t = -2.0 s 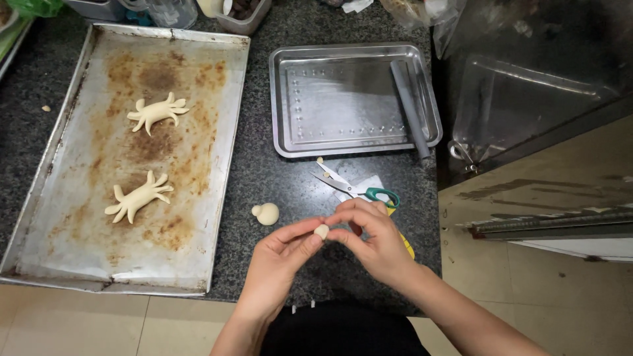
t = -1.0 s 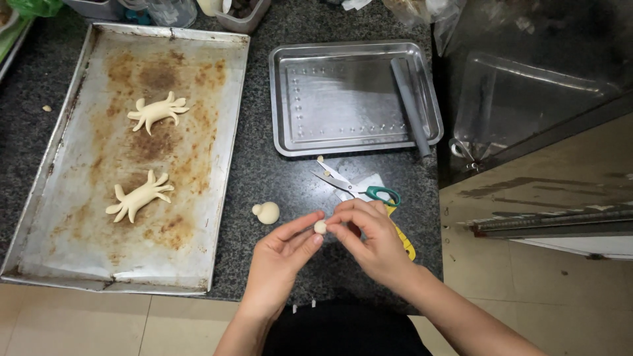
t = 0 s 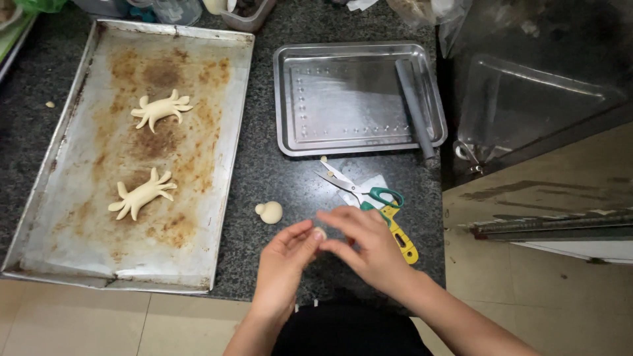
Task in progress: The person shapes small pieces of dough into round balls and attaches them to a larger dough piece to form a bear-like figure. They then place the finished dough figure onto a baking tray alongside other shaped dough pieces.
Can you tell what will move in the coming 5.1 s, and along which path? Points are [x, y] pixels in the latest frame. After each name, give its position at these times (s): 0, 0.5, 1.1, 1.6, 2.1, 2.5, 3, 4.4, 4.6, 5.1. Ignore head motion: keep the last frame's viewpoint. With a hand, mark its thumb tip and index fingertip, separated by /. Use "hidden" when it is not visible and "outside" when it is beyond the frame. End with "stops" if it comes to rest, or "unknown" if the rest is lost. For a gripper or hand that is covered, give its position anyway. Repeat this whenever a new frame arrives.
small dough ball: [318, 233] [313, 235] [279, 209] [276, 209] [273, 208] [273, 211] [276, 204] [311, 118] [311, 98] [319, 106]
large round dough piece with ear: [271, 212] [271, 212] [266, 213] [266, 212] [266, 213] [266, 213] [267, 207] [295, 139] [300, 124] [305, 130]
left hand: [318, 236]/[313, 223] [260, 232]/[262, 223] [258, 215]/[261, 204] [259, 215]/[261, 205] [260, 213]/[265, 205] [255, 222]/[252, 196] [269, 222]/[270, 196] [284, 112]/[308, 120] [276, 85]/[315, 107] [272, 87]/[320, 112]
right hand: [323, 245]/[317, 217] [315, 242]/[310, 219] [276, 215]/[280, 204] [274, 216]/[278, 207] [272, 210]/[274, 203] [271, 224]/[282, 191] [269, 220]/[271, 196] [308, 120]/[309, 99] [330, 93]/[302, 78] [286, 161]/[294, 69]

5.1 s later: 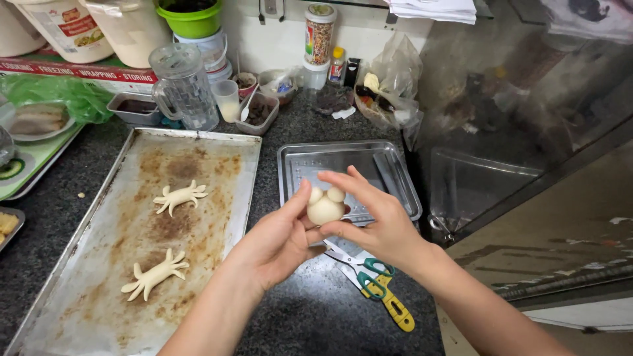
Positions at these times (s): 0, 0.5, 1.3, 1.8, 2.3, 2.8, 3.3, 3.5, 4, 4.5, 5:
small dough ball: [336, 194] [327, 194] [336, 187] [332, 188] [341, 177] [331, 202] [325, 200] [334, 199] [331, 195] [323, 192] [314, 190]
left hand: [302, 182]/[333, 197] [308, 184]/[328, 190] [296, 197]/[324, 190] [309, 235]/[326, 193] [323, 223]/[329, 190] [326, 228]/[334, 189] [319, 224]/[322, 188] [297, 220]/[320, 193] [297, 219]/[312, 184] [289, 205]/[310, 184] [286, 208]/[307, 194]
right hand: [318, 230]/[324, 174] [314, 251]/[324, 172] [355, 181]/[342, 153] [337, 194]/[327, 177] [342, 183]/[335, 166] [341, 198]/[320, 189] [333, 198]/[324, 191] [329, 187]/[318, 173] [307, 210]/[299, 181] [301, 207]/[296, 191] [298, 214]/[297, 201]

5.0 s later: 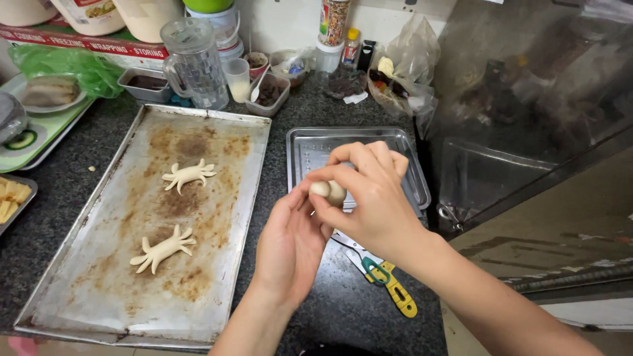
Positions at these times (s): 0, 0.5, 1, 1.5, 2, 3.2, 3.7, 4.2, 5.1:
small dough ball: [327, 173] [318, 169] [329, 155] [329, 163] [329, 164] [338, 157] [336, 164] [330, 166] [320, 168]
large round dough piece with ear: [331, 193] [313, 191] [317, 189] [316, 182] [319, 181] [323, 177] [322, 180] [320, 181] [310, 184]
left hand: [298, 190]/[320, 177] [285, 175]/[316, 172] [298, 168]/[325, 172] [302, 153]/[321, 162] [294, 144]/[327, 163] [291, 157]/[327, 162] [292, 165]/[326, 168] [298, 166]/[321, 161] [290, 164]/[314, 165]
right hand: [311, 196]/[310, 183] [337, 168]/[321, 152] [334, 161]/[326, 145] [333, 168]/[327, 154] [340, 159]/[327, 149] [350, 155]/[324, 143] [337, 154]/[309, 165] [332, 162]/[300, 167] [357, 182]/[310, 157]

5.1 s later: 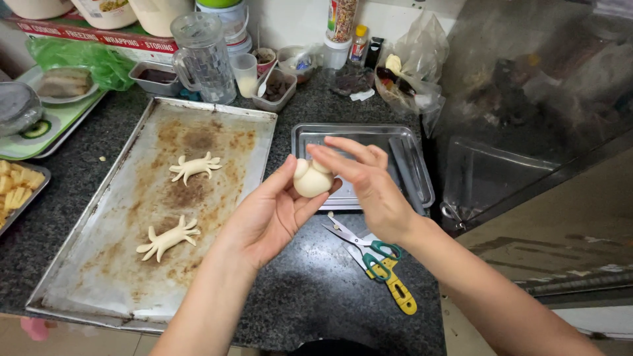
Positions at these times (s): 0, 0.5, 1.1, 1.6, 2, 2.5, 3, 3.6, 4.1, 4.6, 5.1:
small dough ball: [321, 164] [324, 159] [330, 163] [337, 165] [343, 168] [317, 185] [244, 217] [129, 215] [128, 197] [118, 220] [119, 249]
large round dough piece with ear: [313, 180] [314, 177] [318, 181] [323, 182] [326, 181] [305, 201] [239, 233] [124, 229] [126, 210] [118, 234] [119, 263]
left hand: [292, 160]/[317, 161] [290, 156]/[318, 161] [293, 162]/[313, 165] [297, 166]/[325, 169] [294, 185]/[289, 159] [287, 200]/[307, 190] [246, 254]/[233, 215] [142, 231]/[110, 213] [147, 213]/[126, 200] [137, 236]/[118, 225] [138, 262]/[121, 255]
right hand: [357, 179]/[312, 153] [363, 159]/[344, 118] [333, 168]/[325, 136] [316, 210]/[320, 145] [314, 201]/[322, 155] [302, 236]/[301, 171] [257, 275]/[255, 195] [261, 225]/[261, 205] [257, 220]/[258, 205] [207, 176]/[205, 163] [185, 172]/[179, 159]

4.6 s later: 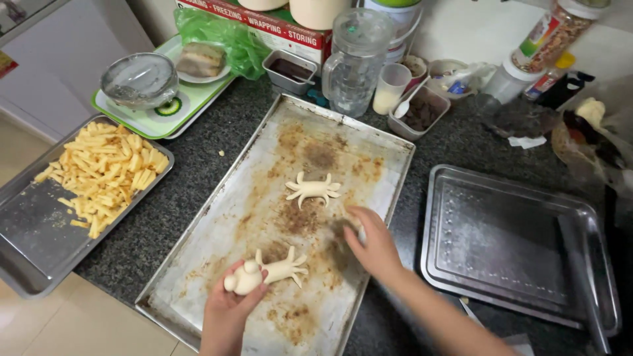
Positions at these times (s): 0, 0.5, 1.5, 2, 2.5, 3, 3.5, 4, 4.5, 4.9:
small dough ball: [251, 267] [237, 285] [289, 252] [322, 197] [337, 199] stops
large round dough piece with ear: [245, 280] [232, 298] [284, 265] [314, 206] [328, 205] [330, 210] stops
crab-shaped dough piece: [313, 189] [309, 188] [318, 161] stops
left hand: [265, 287]/[244, 263] [251, 303]/[233, 284] [301, 270]/[283, 254] [327, 215]/[316, 196] [338, 215]/[329, 197] [341, 221]/[329, 203] [345, 226]/[314, 195] [319, 217]/[308, 196] [328, 213]/[322, 204] [325, 216]/[321, 199]
right hand: [347, 228]/[346, 210] [309, 200]/[304, 180] [330, 165]/[334, 149] [387, 267]/[381, 258] [388, 262]/[383, 252] [388, 262]/[384, 254] [390, 263]/[386, 255] [371, 224]/[364, 216] [339, 208]/[337, 203] [343, 204]/[338, 195]

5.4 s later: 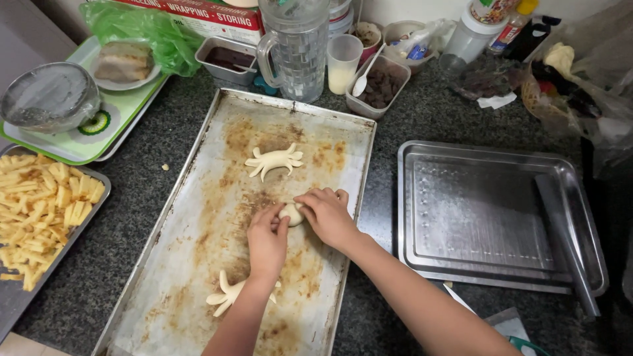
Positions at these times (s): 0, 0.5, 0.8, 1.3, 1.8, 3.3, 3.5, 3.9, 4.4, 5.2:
left hand: [287, 219]/[282, 205] [279, 222]/[276, 207] [282, 220]/[280, 209] [281, 220]/[279, 211] [283, 216]/[281, 209] [283, 224]/[276, 203] [282, 219]/[281, 213] [280, 220]/[278, 210] [301, 286]/[309, 286] outside/[391, 353]
right hand: [302, 210]/[298, 204] [303, 209]/[298, 199] [299, 209]/[295, 203] [294, 206]/[294, 202] [291, 210]/[294, 202] [301, 206]/[293, 194] [294, 208]/[291, 206] [299, 208]/[295, 203] [384, 256]/[376, 249] outside

